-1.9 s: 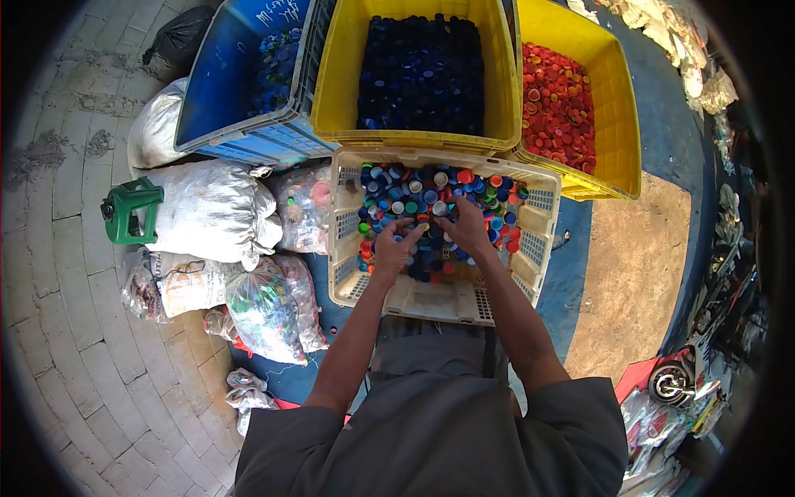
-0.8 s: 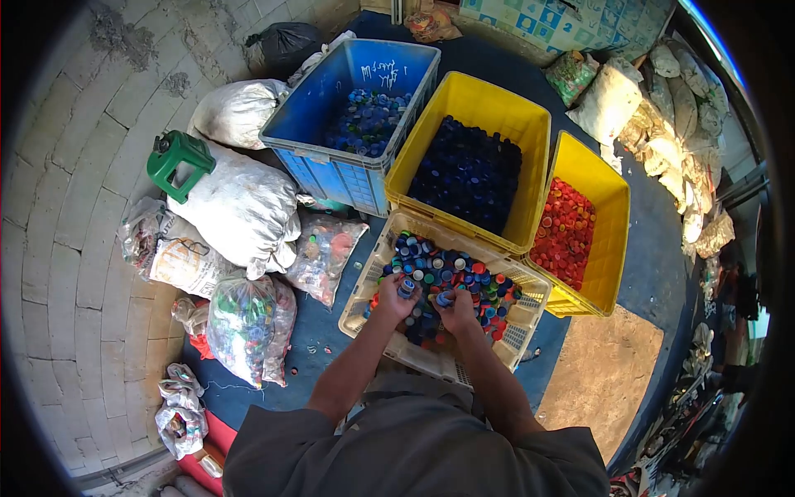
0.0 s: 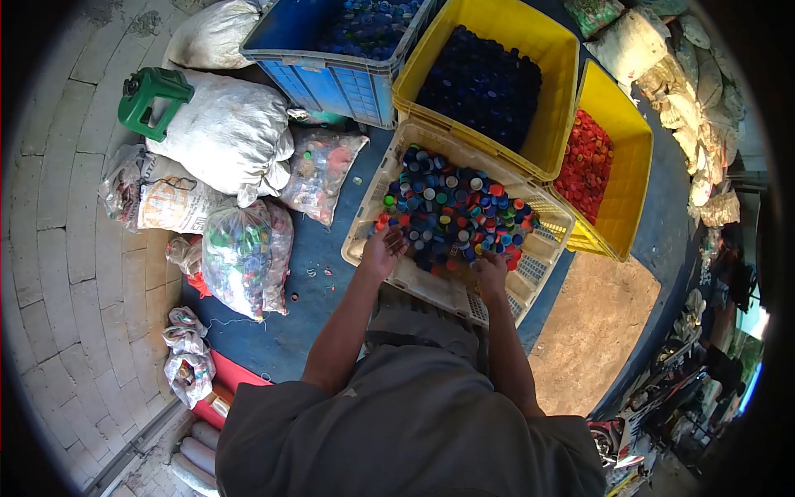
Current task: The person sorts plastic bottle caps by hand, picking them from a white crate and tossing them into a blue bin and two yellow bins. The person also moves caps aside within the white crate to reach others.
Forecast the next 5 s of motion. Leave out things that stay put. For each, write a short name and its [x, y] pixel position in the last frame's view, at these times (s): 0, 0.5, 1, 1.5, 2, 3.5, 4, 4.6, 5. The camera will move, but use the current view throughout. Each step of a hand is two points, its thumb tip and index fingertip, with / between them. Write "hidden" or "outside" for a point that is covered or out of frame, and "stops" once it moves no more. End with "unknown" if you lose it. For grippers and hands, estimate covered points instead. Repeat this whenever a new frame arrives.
handful of red and orange bottle caps: hidden hidden hidden hidden hidden [503, 264] [505, 276] [506, 239] [504, 208]
handful of red bottle caps: hidden hidden hidden hidden hidden hidden hidden [458, 214] [441, 230]
left hand: [386, 224]/[397, 229] [391, 238]/[399, 239] [400, 285]/[407, 283] [405, 272]/[412, 271] [465, 249]/[463, 233] [504, 208]/[498, 185] [504, 205]/[502, 195] [466, 216]/[462, 214] [450, 231]/[446, 229]
right hand: [479, 259]/[483, 250] [457, 245]/[463, 240] [440, 222]/[457, 218] [450, 222]/[457, 220] [485, 248]/[480, 241] [516, 263]/[505, 251] [514, 279]/[508, 265] [500, 232]/[502, 237] [496, 203]/[498, 210]

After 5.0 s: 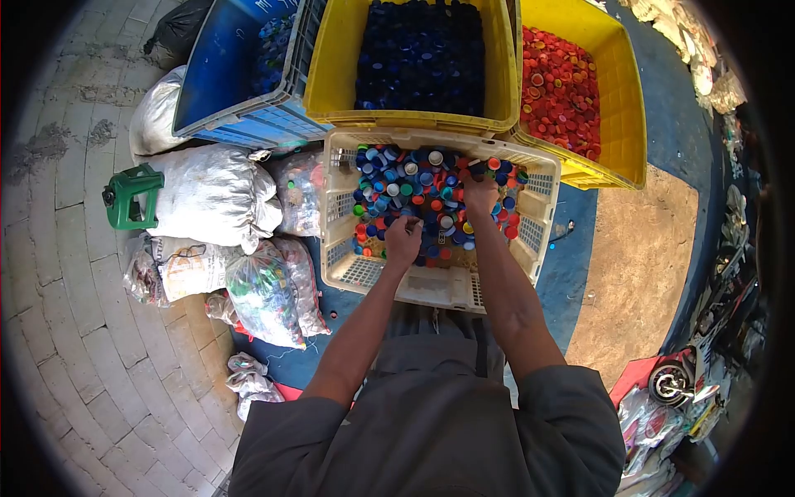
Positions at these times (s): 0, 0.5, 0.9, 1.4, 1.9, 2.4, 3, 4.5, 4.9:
handful of red and orange bottle caps: [476, 175] [503, 220] [504, 243] [494, 237] [495, 229] [511, 230] hidden hidden hidden
handful of red bottle caps: [410, 225] [457, 198] [456, 196] [441, 199] [450, 201] [469, 208] hidden hidden hidden
left hand: [420, 223]/[416, 222] [465, 200]/[455, 195] [466, 197]/[458, 197] [445, 197]/[445, 196] [449, 200]/[452, 194] [465, 194]/[475, 198] [497, 128]/[512, 140] [428, 246]/[424, 244] [450, 241]/[443, 230]
right hand: [464, 174]/[471, 180] [507, 213]/[507, 213] [504, 235]/[503, 233] [502, 223]/[494, 218] [508, 210]/[491, 205] [528, 224]/[517, 217] [597, 197]/[589, 173] [483, 222]/[488, 210] [503, 257]/[503, 246]

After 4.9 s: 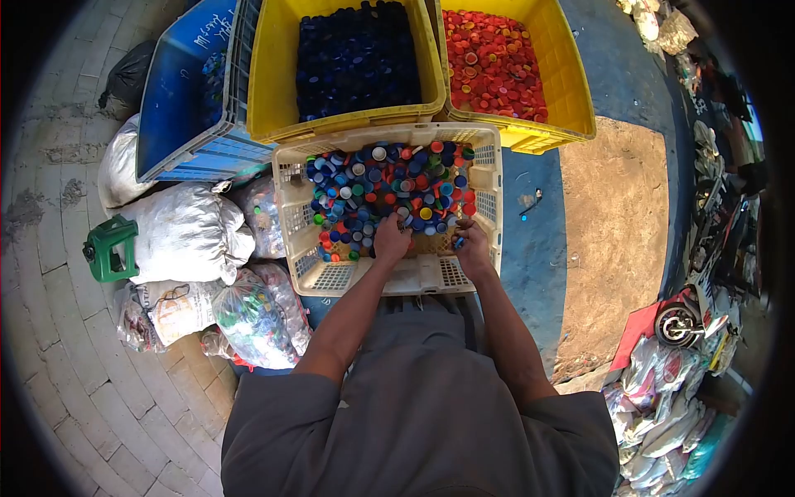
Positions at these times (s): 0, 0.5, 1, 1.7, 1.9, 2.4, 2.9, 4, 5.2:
handful of light blue bottle caps: [401, 224] [396, 226] [359, 238] [365, 223] [384, 203] [386, 186] [366, 219] hidden hidden
handful of light blue bottle caps: [458, 241] [451, 233] [405, 214] [416, 214] [438, 230] [451, 234] [415, 214] hidden hidden
left hand: [408, 229]/[400, 221] [404, 226]/[398, 229] [349, 231]/[353, 227] [377, 217]/[376, 218] [393, 205]/[387, 201] [398, 182]/[390, 187] [365, 213]/[368, 199] [266, 214]/[277, 213] [315, 256]/[320, 254]
right hand: [461, 232]/[460, 222] [442, 235]/[443, 229] [407, 224]/[402, 210] [416, 222]/[416, 212] [444, 230]/[434, 217] [458, 235]/[448, 220] [428, 210]/[408, 193] [356, 171]/[357, 157] [352, 209]/[356, 202]

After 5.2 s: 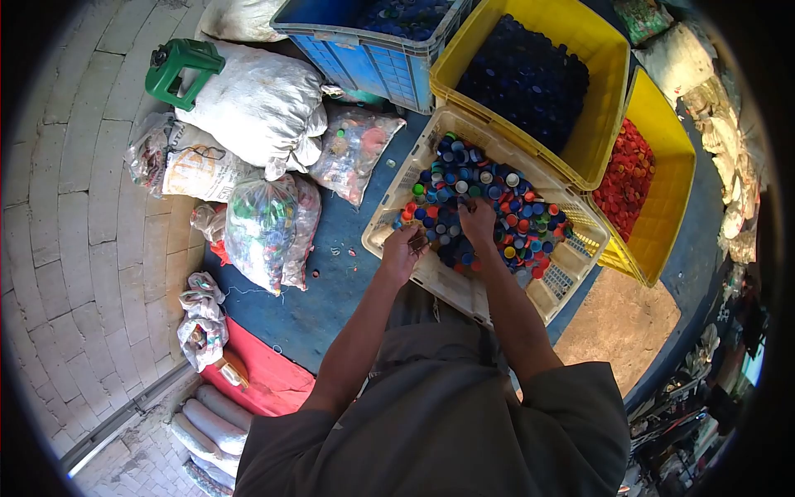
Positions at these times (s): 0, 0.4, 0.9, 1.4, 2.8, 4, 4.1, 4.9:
handful of dark blue bottle caps: hidden [437, 213] [438, 213] [430, 247] [466, 230] [477, 240] [478, 240] [583, 112]
handful of dark blue bottle caps: [470, 205] [498, 244] [500, 268] [487, 230] [515, 269] [530, 285] [530, 287] [600, 157]
left hand: [413, 225]/[417, 226] [451, 219]/[432, 204] [448, 219]/[433, 204] [440, 249]/[435, 237] [480, 236]/[472, 228] [484, 250]/[476, 233] [484, 249]/[476, 233] [574, 91]/[569, 104]
right hand: [461, 207]/[467, 203] [500, 242]/[499, 235] [501, 257]/[501, 255] [481, 235]/[487, 216] [506, 267]/[515, 265] [519, 279]/[523, 273] [520, 278]/[522, 274] [619, 190]/[612, 154]

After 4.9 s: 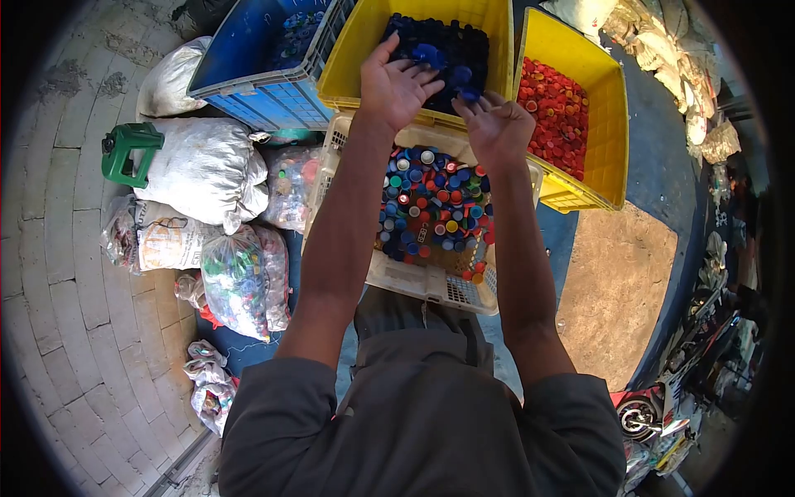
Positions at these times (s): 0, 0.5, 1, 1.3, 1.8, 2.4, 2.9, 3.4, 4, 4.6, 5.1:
handful of dark blue bottle caps: hidden hidden hidden hidden [461, 237] [483, 254] [484, 201] hidden hidden hidden [479, 235]
handful of dark blue bottle caps: hidden hidden hidden hidden [426, 196] [462, 173] [429, 212] [404, 228] [427, 206] [413, 223] hidden
left hand: [396, 41]/[420, 58] [363, 183]/[369, 194] [367, 224]/[376, 226] [369, 226]/[376, 229] [442, 194]/[433, 193] [473, 176]/[453, 168] [433, 200]/[430, 195] [410, 211]/[407, 219] [443, 204]/[438, 204] [429, 223]/[422, 223] [450, 194]/[460, 179]
right hand: [494, 107]/[481, 80] [456, 209]/[460, 205] [440, 192]/[443, 174] [439, 190]/[444, 170] [463, 228]/[468, 218] [479, 260]/[480, 245] [473, 199]/[482, 195] [467, 184]/[471, 168] [464, 185]/[476, 177] [459, 178]/[473, 176] [471, 230]/[485, 226]

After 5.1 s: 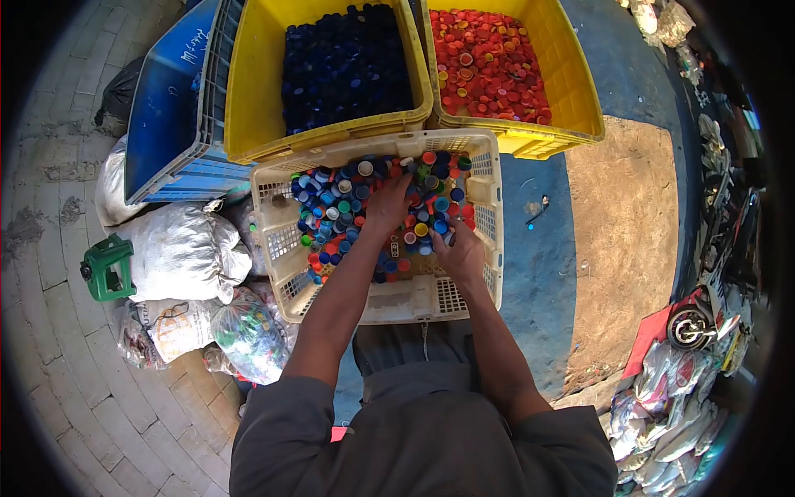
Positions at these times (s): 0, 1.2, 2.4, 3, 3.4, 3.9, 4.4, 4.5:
handful of dark blue bottle caps: [446, 236] [446, 239] [411, 239] hidden hidden hidden hidden hidden
handful of dark blue bottle caps: hidden [399, 191] [353, 242] hidden hidden hidden hidden hidden
left hand: [403, 198]/[408, 177] [409, 199]/[401, 178] [331, 222]/[359, 218] [294, 219]/[312, 212] [311, 255]/[315, 255] [329, 197]/[311, 216] [323, 231]/[305, 233] [329, 247]/[307, 255]
right hand: [435, 235]/[450, 223] [437, 244]/[452, 228] [421, 222]/[403, 214] [428, 209]/[430, 190] [443, 237]/[466, 227] [398, 209]/[421, 210] [422, 215]/[446, 203] [435, 236]/[469, 232]

